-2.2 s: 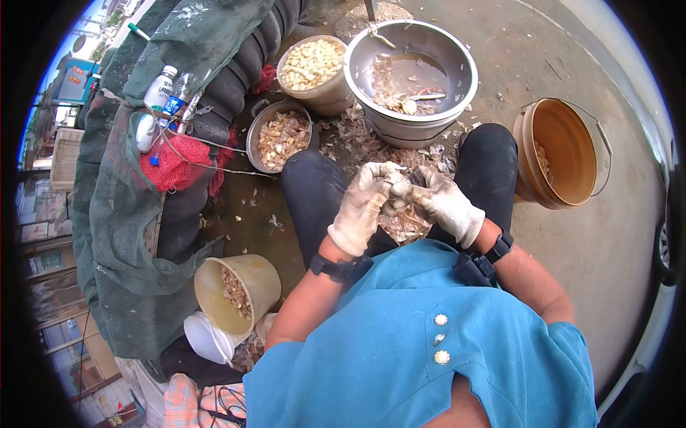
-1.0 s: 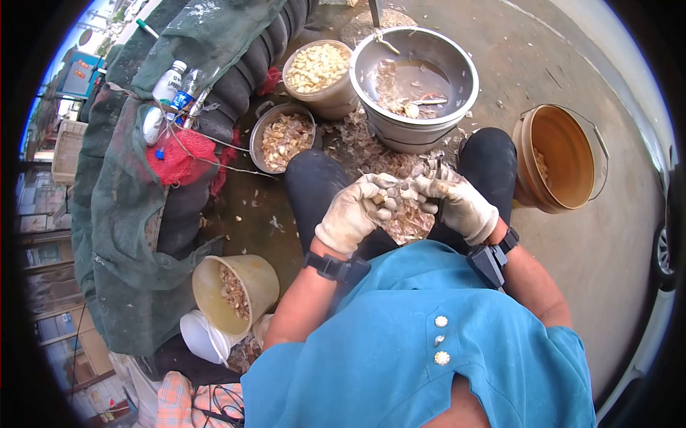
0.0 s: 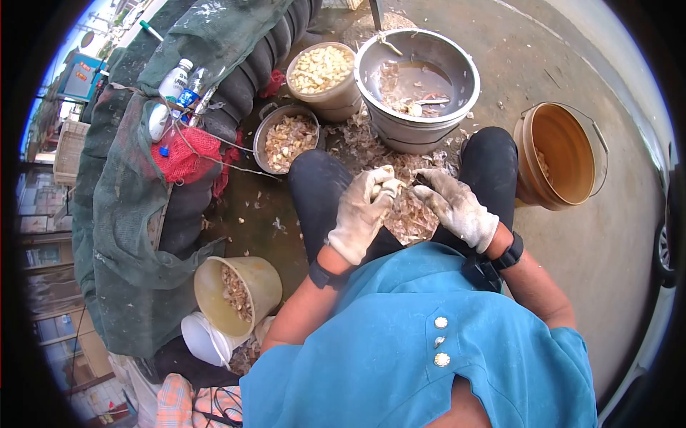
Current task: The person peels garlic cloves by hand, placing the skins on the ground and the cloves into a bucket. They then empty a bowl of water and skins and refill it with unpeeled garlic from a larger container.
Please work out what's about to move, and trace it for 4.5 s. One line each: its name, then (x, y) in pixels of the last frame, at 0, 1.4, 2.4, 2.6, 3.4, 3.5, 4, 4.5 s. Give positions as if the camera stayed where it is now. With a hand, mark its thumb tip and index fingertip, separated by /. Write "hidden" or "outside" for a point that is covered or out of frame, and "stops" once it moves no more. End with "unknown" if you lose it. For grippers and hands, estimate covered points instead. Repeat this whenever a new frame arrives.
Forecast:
small dark-handled peeling knife: (422, 182) (406, 187) (407, 192) (409, 192) (404, 191) (403, 189) (402, 195) (408, 186)
left hand: (391, 190)/(391, 175) (381, 173)/(395, 173) (383, 181)/(391, 191) (384, 182)/(392, 193) (386, 182)/(395, 183) (389, 184)/(398, 183) (382, 177)/(398, 183) (390, 186)/(396, 177)
right hand: (422, 195)/(420, 174) (412, 194)/(401, 188) (408, 201)/(405, 196) (409, 201)/(405, 196) (408, 197)/(403, 195) (408, 194)/(402, 194) (404, 199)/(398, 198) (412, 192)/(406, 191)

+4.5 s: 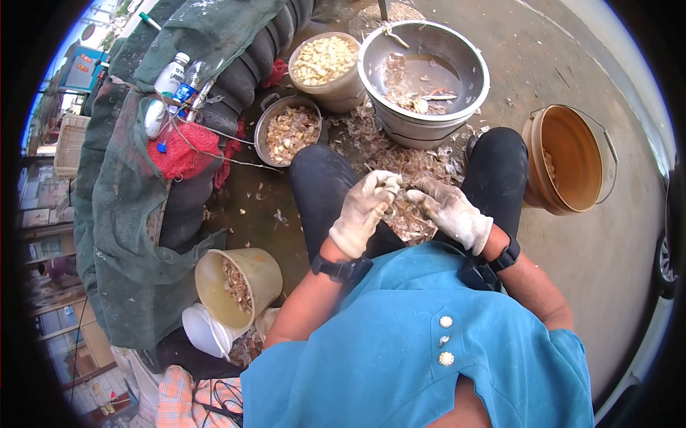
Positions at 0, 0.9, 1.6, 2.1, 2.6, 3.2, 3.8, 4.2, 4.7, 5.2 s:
small dark-handled peeling knife: (411, 189) (409, 201) (416, 188) (426, 185) (426, 184) (426, 186) stops
partly peeled garlic clove cluster: (393, 187) (395, 196) (399, 198) (407, 201) (411, 198) (405, 201) (406, 199) (409, 204) (408, 204) (417, 194)
left hand: (392, 190)/(398, 179) (390, 199)/(402, 185) (404, 211)/(405, 210) (407, 207)/(403, 204) (404, 217)/(405, 213) (399, 210)/(407, 210) (394, 206)/(399, 207) (400, 201)/(407, 205) (401, 204)/(411, 210) (409, 199)/(417, 204)
right hand: (414, 197)/(408, 194) (412, 211)/(407, 203) (405, 200)/(415, 189) (410, 192)/(416, 187) (411, 190)/(413, 189) (414, 193)/(415, 198) (425, 180)/(419, 195) (423, 185)/(418, 199) (418, 195)/(413, 205) (431, 178)/(419, 196)

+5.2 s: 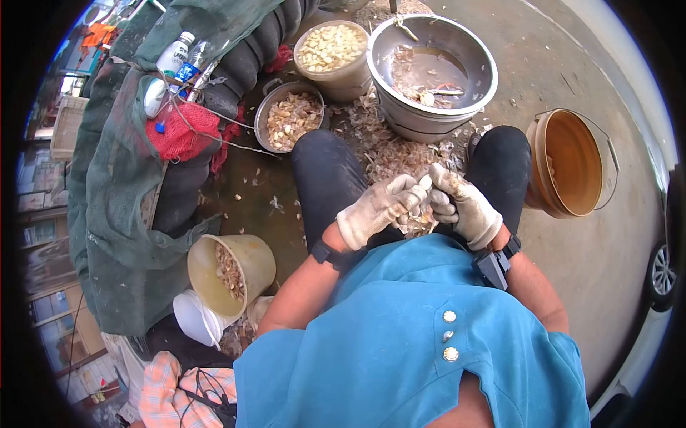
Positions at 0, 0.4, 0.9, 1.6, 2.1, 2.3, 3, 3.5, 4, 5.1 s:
small dark-handled peeling knife: (438, 181) (442, 180) (441, 183) (519, 161) (561, 151) (471, 165) (443, 174) (428, 185) (425, 188) (417, 195)
partly peeled garlic clove cluster: (423, 185) (417, 186) (419, 194) (406, 184) (427, 173) (432, 167) (422, 177) (418, 179) stops
left hand: (416, 190)/(422, 196) (418, 194)/(423, 195) (418, 218)/(417, 212) (416, 188)/(418, 191) (412, 170)/(426, 163) (413, 167)/(427, 158) (415, 179)/(423, 170) (404, 180)/(415, 172) (407, 187)/(416, 177) (403, 178)/(415, 172)
right hand: (439, 170)/(425, 187) (428, 179)/(426, 192) (426, 185)/(422, 200) (498, 150)/(482, 156) (553, 148)/(546, 150) (464, 166)/(463, 176) (429, 180)/(424, 181) (432, 194)/(425, 192) (428, 197)/(422, 199) (419, 203)/(411, 193)

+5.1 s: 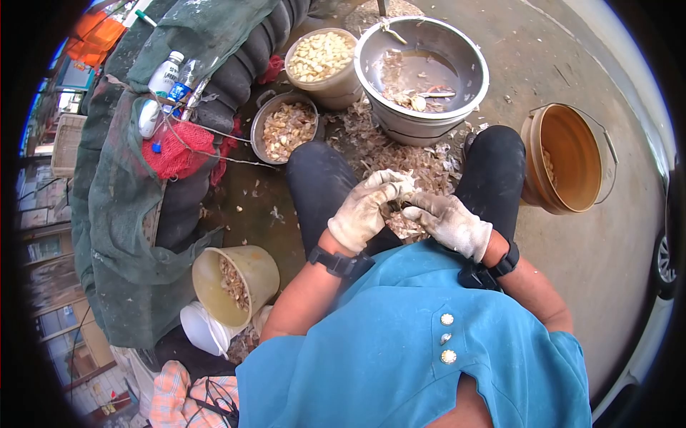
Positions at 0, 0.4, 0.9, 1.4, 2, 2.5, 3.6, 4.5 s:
small dark-handled peeling knife: (407, 204) (403, 214) (416, 195) (418, 196) (410, 196) (408, 197) (409, 195) (426, 184)
partly peeled garlic clove cluster: (405, 187) (405, 194) (402, 192) (401, 195) (394, 193) stops
left hand: (393, 188)/(405, 180) (395, 185)/(406, 179) (391, 181)/(406, 187) (391, 177)/(408, 190) (387, 179)/(406, 188) (396, 190)/(407, 192) (379, 172)/(397, 184) (381, 165)/(406, 186)
right hand: (409, 213)/(402, 203) (399, 228)/(400, 218) (418, 206)/(417, 196) (417, 204)/(412, 198) (411, 205)/(407, 190) (412, 203)/(403, 189) (411, 202)/(399, 195) (415, 191)/(428, 194)

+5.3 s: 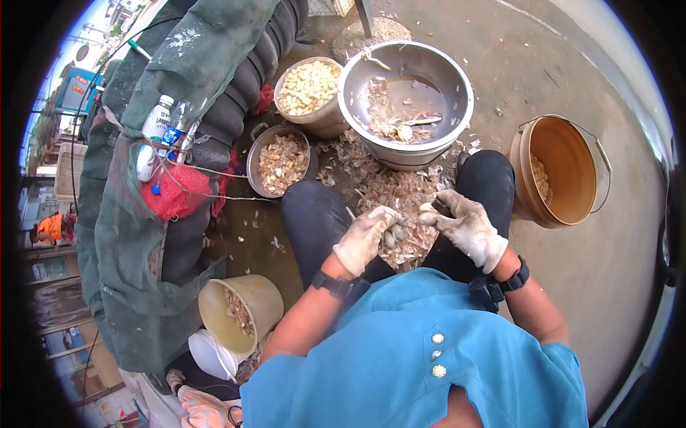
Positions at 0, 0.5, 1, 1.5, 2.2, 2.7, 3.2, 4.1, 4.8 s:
small dark-handled peeling knife: (441, 208) (529, 141) (400, 122) (401, 105) (392, 184) hidden hidden hidden (401, 214)
small unpeeled garlic bulb: (404, 133) (404, 133) (401, 133) (398, 119) (387, 201) (387, 225) (385, 232) (380, 228) (387, 224)
left hand: (391, 216)/(401, 223) (400, 214)/(403, 212) (391, 200)/(398, 205) (389, 199)/(395, 200) (378, 204)/(381, 185) (367, 225)/(379, 217) (362, 238)/(378, 234) (362, 221)/(379, 223) (374, 226)/(387, 218)
right hand: (429, 216)/(433, 199) (515, 140)/(520, 139) (402, 133)/(407, 124) (393, 116)/(401, 114) (387, 192)/(397, 202) (394, 218)/(394, 232) (398, 222)/(397, 233) (406, 206)/(403, 209) (393, 222)/(389, 218)

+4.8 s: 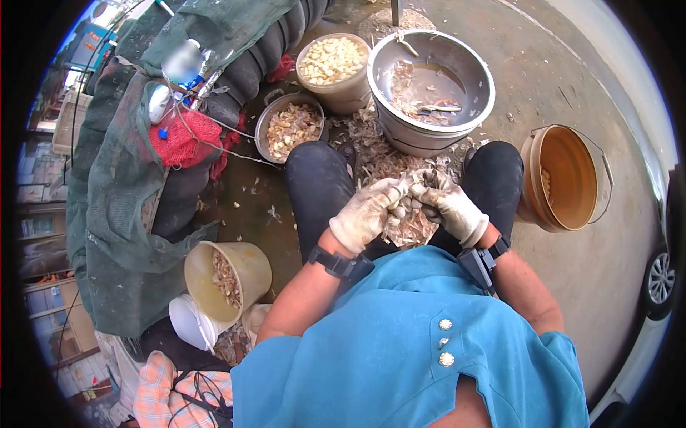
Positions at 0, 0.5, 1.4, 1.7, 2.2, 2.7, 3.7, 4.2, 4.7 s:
small dark-handled peeling knife: (426, 182) (422, 186) (421, 195) (423, 197) (425, 204) (435, 203) (428, 191) (430, 195) hidden
small unpeeled garlic bulb: (407, 192) (401, 186) (404, 193) (406, 196) (417, 199) (424, 198) (410, 186) (404, 192) (404, 199)
left hand: (396, 190)/(409, 186) (399, 191)/(402, 182) (403, 196)/(407, 185) (401, 199)/(406, 188) (423, 197)/(419, 194) (427, 194)/(426, 196) (396, 178)/(416, 182) (392, 181)/(409, 190) (406, 192)/(408, 201)
right hand: (417, 188)/(412, 185) (422, 197)/(421, 185) (416, 204)/(418, 192) (417, 207)/(416, 197) (423, 212)/(423, 198) (433, 210)/(427, 206) (425, 199)/(424, 192) (424, 205)/(427, 194) (432, 216)/(421, 201)

